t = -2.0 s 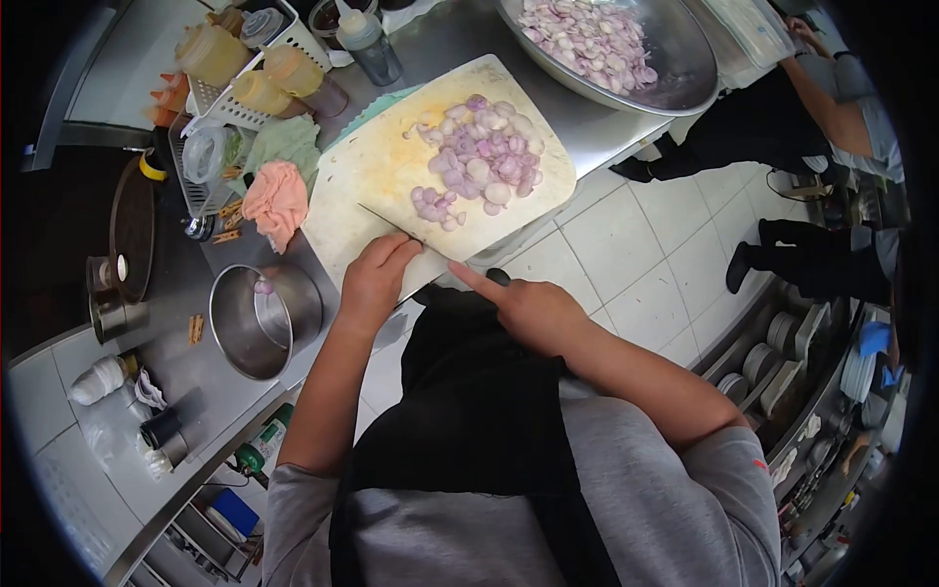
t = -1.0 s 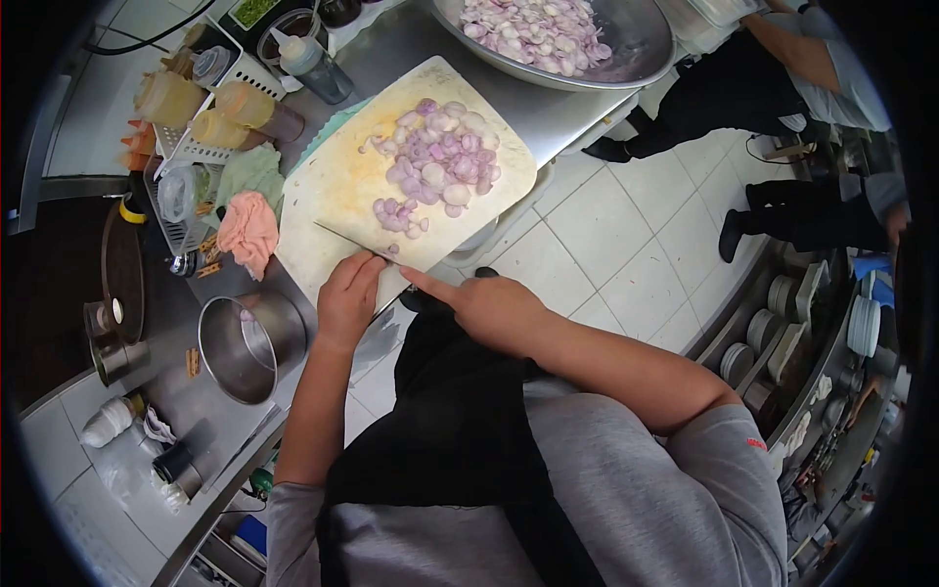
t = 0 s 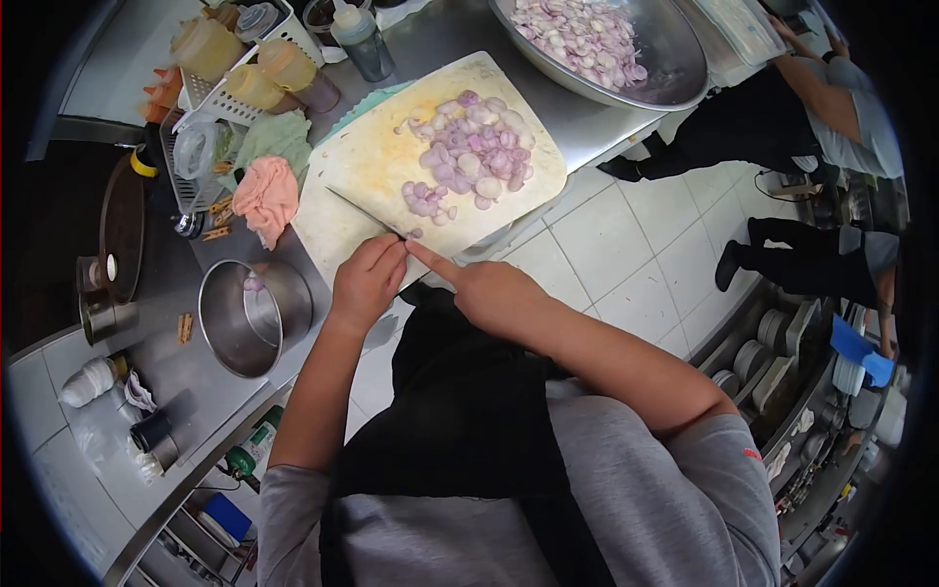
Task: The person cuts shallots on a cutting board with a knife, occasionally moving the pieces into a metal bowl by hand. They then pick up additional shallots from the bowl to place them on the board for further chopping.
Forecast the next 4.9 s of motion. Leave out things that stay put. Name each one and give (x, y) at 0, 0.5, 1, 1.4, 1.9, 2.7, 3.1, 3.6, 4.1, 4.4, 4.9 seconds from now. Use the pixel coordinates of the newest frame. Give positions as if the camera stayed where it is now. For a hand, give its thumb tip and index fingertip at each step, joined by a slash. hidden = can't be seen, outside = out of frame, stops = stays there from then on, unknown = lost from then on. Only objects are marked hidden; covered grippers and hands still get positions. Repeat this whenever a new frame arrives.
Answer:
kitchen knife: (384, 225) (402, 239) (385, 225) (384, 267) (422, 234) (452, 210) (436, 218) (425, 220) (421, 214) (410, 210) (401, 208)
left hand: (401, 255)/(404, 243) (401, 256)/(404, 243) (401, 258)/(405, 244) (205, 290)/(197, 282) (276, 319)/(268, 295) (248, 255)/(247, 234) (398, 217)/(394, 191) (406, 225)/(400, 211) (400, 222)/(397, 209) (399, 227)/(397, 214) (393, 227)/(397, 217)
right hand: (470, 289)/(419, 242) (489, 307)/(434, 244) (471, 291)/(420, 237) (484, 308)/(418, 272) (509, 281)/(456, 232) (527, 268)/(478, 214) (514, 284)/(467, 226) (509, 287)/(457, 224) (508, 277)/(452, 210) (486, 273)/(440, 206) (472, 280)/(430, 215)

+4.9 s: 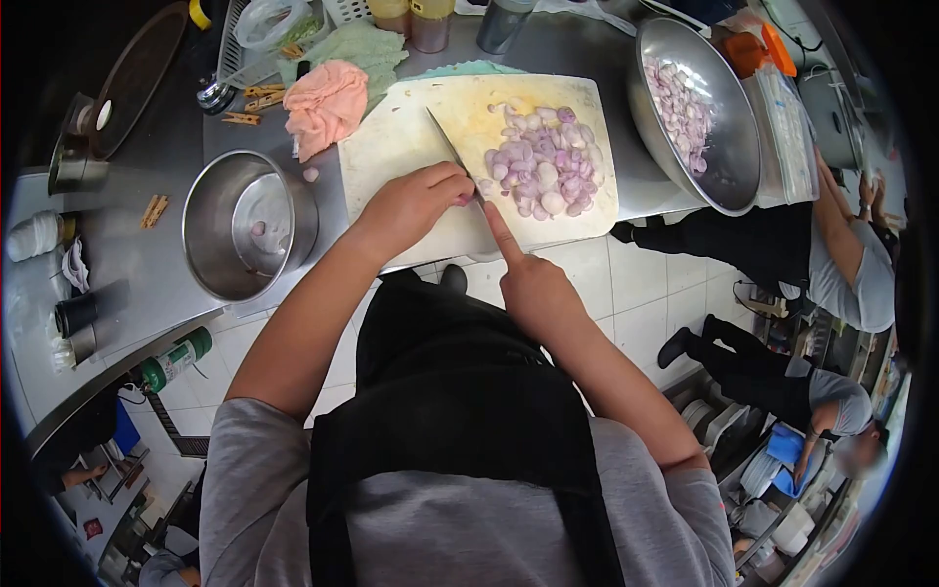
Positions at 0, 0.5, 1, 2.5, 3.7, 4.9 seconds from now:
kitchen knife: (472, 183) (468, 180) (467, 178) (492, 219) (486, 226) (476, 215)
left hand: (453, 198)/(462, 190) (456, 197)/(463, 190) (461, 200)/(465, 191) (472, 223)/(470, 206) (450, 214)/(469, 207) (450, 217)/(468, 207)
right hand: (511, 282)/(499, 204) (506, 280)/(493, 203) (508, 270)/(493, 193) (529, 306)/(517, 232) (526, 313)/(512, 248) (521, 307)/(502, 237)

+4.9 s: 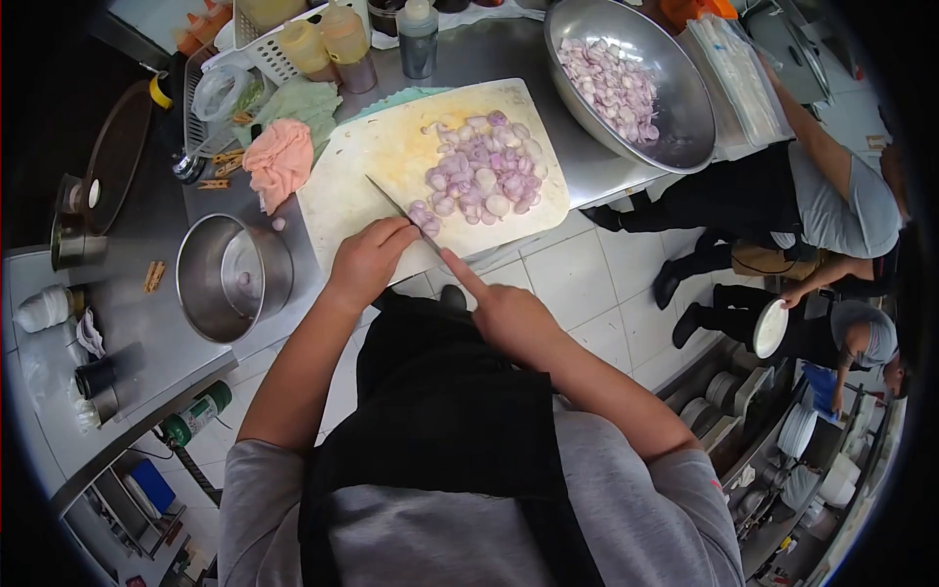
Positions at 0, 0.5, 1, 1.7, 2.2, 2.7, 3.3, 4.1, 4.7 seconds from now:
kitchen knife: (423, 232) (411, 220) (423, 268) (413, 248) (398, 235) (388, 244) (410, 246) (426, 243) (423, 248)
peeled purple shallot: (244, 277) (244, 277) (258, 282) (281, 289) hidden hidden (350, 305) (403, 247) (406, 242)
left hand: (402, 239)/(415, 226) (401, 241)/(414, 227) (230, 267)/(224, 255) (272, 303)/(281, 275) (299, 333)/(307, 328) (272, 323)/(280, 314) (329, 275)/(367, 268) (403, 243)/(401, 235) (403, 247)/(400, 239)
right hand: (484, 310)/(450, 247) (475, 302)/(443, 236) (498, 326)/(452, 273) (481, 317)/(439, 259) (455, 301)/(419, 240) (427, 290)/(402, 236) (464, 310)/(441, 267) (495, 315)/(458, 256) (494, 325)/(456, 268)

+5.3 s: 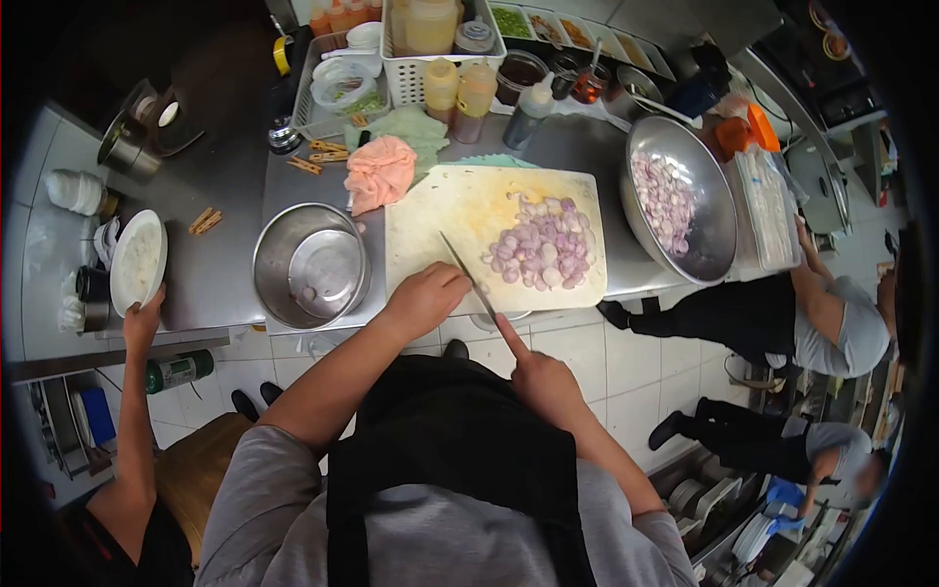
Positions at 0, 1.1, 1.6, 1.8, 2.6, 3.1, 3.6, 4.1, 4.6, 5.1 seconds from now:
kitchen knife: (480, 293) (462, 308) (440, 318) (436, 317) (442, 315) (440, 317) (459, 316) (464, 293) (482, 302) (482, 291)
left hand: (459, 288)/(466, 280) (425, 288)/(426, 278) (437, 295)/(435, 285) (445, 294)/(444, 288) (433, 307)/(431, 303) (435, 308)/(434, 303) (434, 313)/(446, 298) (431, 311)/(441, 291) (337, 231)/(331, 208) (350, 218)/(374, 218)
right hand: (519, 369)/(503, 312) (510, 360)/(519, 353) (459, 363)/(459, 344) (456, 357)/(452, 335) (470, 352)/(449, 316) (477, 353)/(447, 308) (515, 368)/(484, 319) (511, 350)/(487, 298) (521, 369)/(505, 316) (517, 366)/(504, 313)

